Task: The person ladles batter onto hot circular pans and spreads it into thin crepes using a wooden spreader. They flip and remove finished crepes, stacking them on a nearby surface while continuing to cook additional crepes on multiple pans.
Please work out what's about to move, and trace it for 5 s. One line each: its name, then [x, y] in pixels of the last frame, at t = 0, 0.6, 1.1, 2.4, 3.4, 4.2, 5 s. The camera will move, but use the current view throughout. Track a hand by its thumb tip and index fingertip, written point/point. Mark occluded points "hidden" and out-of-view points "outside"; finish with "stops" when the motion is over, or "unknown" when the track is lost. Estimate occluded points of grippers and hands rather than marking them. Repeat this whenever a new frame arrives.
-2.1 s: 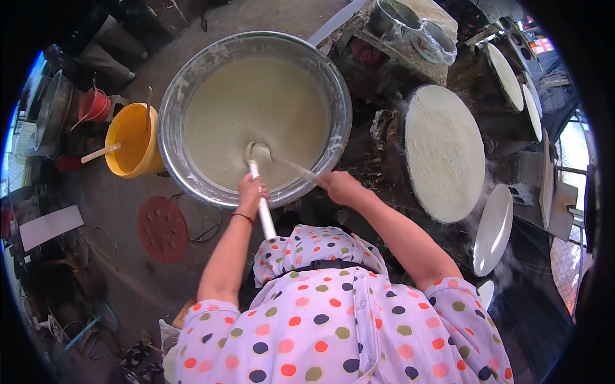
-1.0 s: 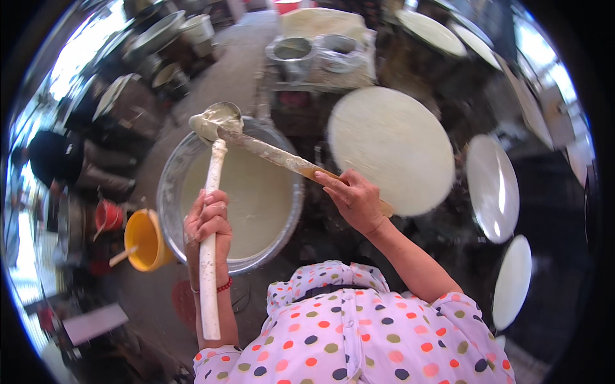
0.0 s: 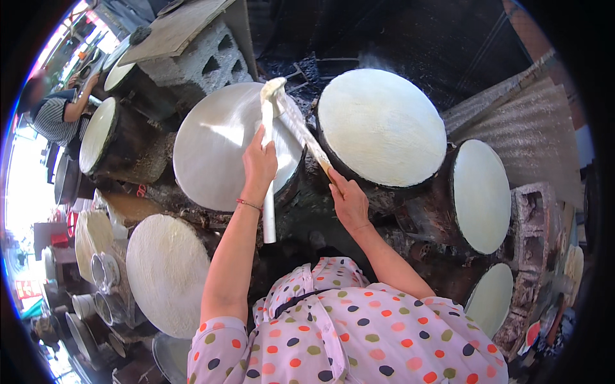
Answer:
metal ladle with long white handle: [268, 149] [215, 135] [209, 159] [179, 199] [197, 239] [204, 247] [217, 251]
long flat wooden spreader: [313, 147] [292, 158] [264, 155] [277, 104] [228, 125] [221, 130] [267, 140]
left hand: [268, 146]/[261, 131] [218, 131]/[208, 111] [214, 169]/[202, 150] [182, 207]/[173, 195] [207, 246]/[190, 240] [217, 251]/[197, 248] [229, 256]/[209, 252]
right hand: [331, 188]/[331, 171] [303, 181]/[304, 168] [260, 158]/[261, 142] [293, 124]/[288, 115] [251, 126]/[248, 125] [249, 128]/[242, 126] [297, 143]/[284, 137]

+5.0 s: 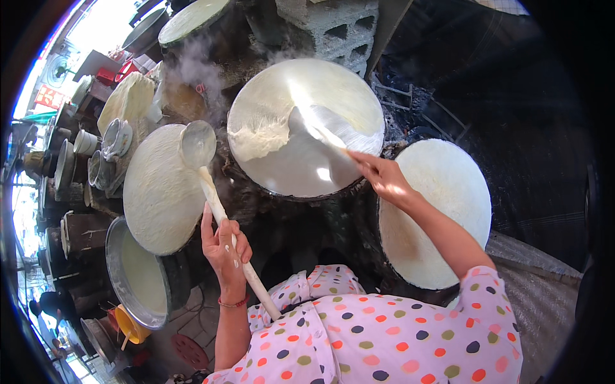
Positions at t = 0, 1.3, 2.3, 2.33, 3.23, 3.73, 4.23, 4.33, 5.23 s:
metal ladle with long white handle: [217, 208] [158, 226] [182, 233] [184, 233] [209, 233] [210, 224] [208, 218] [213, 212] hidden
long flat wooden spreader: [336, 144] [239, 184] [296, 218] [305, 216] [330, 201] [363, 171] [364, 163] [336, 167] [308, 159]
left hand: [224, 222]/[210, 203] [159, 243]/[156, 220] [181, 250]/[179, 222] [182, 250]/[180, 222] [205, 247]/[206, 219] [208, 238]/[207, 211] [205, 231]/[205, 206] [208, 227]/[209, 201] unknown
right hand: [360, 168]/[352, 153] [240, 203]/[239, 204] [299, 251]/[297, 249] [305, 251]/[302, 251] [342, 244]/[342, 247] [360, 212]/[362, 213] [354, 194]/[362, 178] [335, 192]/[342, 177] [310, 197]/[316, 185]

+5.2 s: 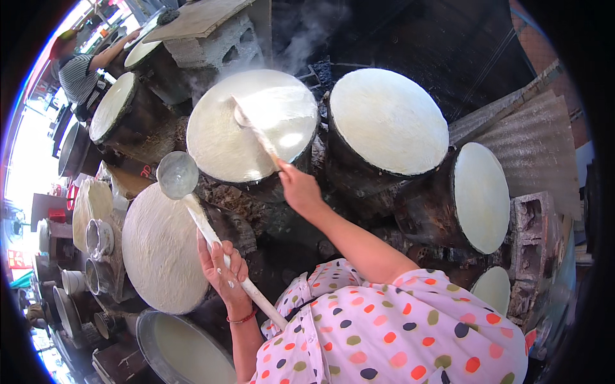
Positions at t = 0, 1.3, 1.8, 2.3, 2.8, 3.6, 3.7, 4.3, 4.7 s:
metal ladle with long white handle: hidden [240, 162] [245, 178] [217, 183] [225, 184] [279, 188] [305, 194] [437, 256] [448, 267]
long flat wooden spreader: [266, 144] [271, 143] [248, 161] [303, 130] [272, 161] [269, 226] [323, 224] [463, 292] [536, 314]
thin round crepe with browned center: [491, 293] [491, 293] [491, 293] [491, 293] [491, 293] [491, 293] [491, 293] [486, 319] [507, 331]
right hand: [287, 171]/[285, 161] [304, 172]/[300, 161] [269, 192]/[269, 177] [322, 168]/[313, 151] [271, 179]/[271, 166] [291, 251]/[291, 231] [329, 261]/[329, 247] [458, 314]/[463, 314] [504, 351]/[504, 354]

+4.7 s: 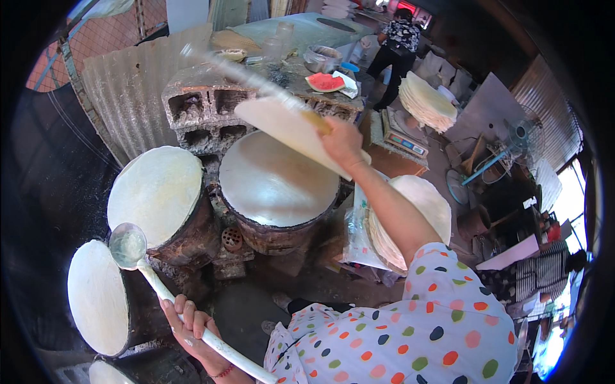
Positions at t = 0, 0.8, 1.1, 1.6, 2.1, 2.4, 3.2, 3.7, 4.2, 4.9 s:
metal ladle with long white handle: [171, 300] [222, 240] [240, 224] [248, 214] [257, 206] [260, 207] [221, 320] outside outside outside
long flat wooden spreader: [269, 91] [453, 260] [464, 246] [454, 244] [454, 247] [453, 256] [341, 98] hidden hidden outside
thin round crepe with browned center: [293, 132] [419, 217] [421, 217] [420, 215] [424, 212] [412, 208] stops
left hand: [159, 303]/[173, 311] [210, 236]/[215, 249] [229, 221]/[235, 227] [236, 211]/[247, 211] [249, 210]/[256, 197] [252, 208]/[259, 200] [207, 324]/[223, 323] outside outside outside
right hand: [319, 129]/[324, 126] [438, 254]/[436, 260] [445, 245]/[443, 253] [439, 251]/[440, 260] [441, 255]/[441, 261] [442, 261]/[441, 269] [366, 126]/[258, 78] unknown

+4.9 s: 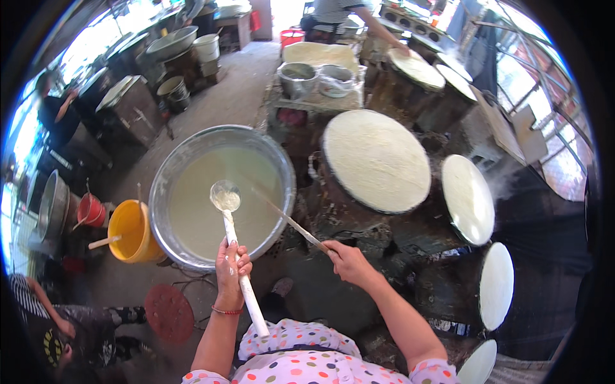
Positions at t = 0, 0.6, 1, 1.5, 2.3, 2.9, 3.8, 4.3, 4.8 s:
metal ladle with long white handle: [235, 252] [218, 256] [235, 251] [161, 175] [390, 212] outside outside outside outside
long flat wooden spreader: [300, 230] [264, 239] [271, 239] [231, 165] [406, 264] outside outside outside outside
left hand: [233, 241]/[235, 236] [219, 246]/[216, 242] [230, 240]/[233, 245] [152, 175]/[159, 178] [376, 199]/[375, 211] outside outside outside outside
right hand: [331, 250]/[326, 244] [290, 244]/[280, 243] [291, 246]/[285, 250] [262, 201]/[254, 185] [390, 303]/[403, 294] outside outside outside outside

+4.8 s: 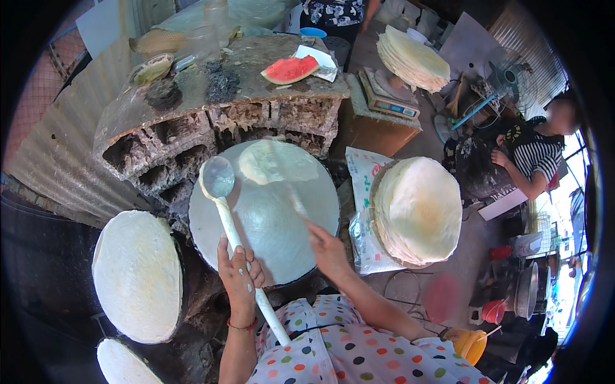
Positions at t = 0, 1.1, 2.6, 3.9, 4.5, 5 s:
metal ladle with long white handle: [235, 242] [202, 267] [249, 327] [250, 327] outside outside
long flat wooden spreader: [302, 211] [263, 212] [273, 205] [296, 222] [218, 279] [287, 295]
left hand: [239, 247]/[229, 233] [223, 273]/[217, 250] [272, 321]/[246, 303] [275, 322]/[249, 304] outside/[199, 367] outside/[198, 371]
right hand: [313, 237]/[310, 222] [298, 229]/[289, 218] [307, 204]/[295, 199] [342, 230]/[328, 223] [224, 290]/[220, 278] [292, 315]/[282, 313]

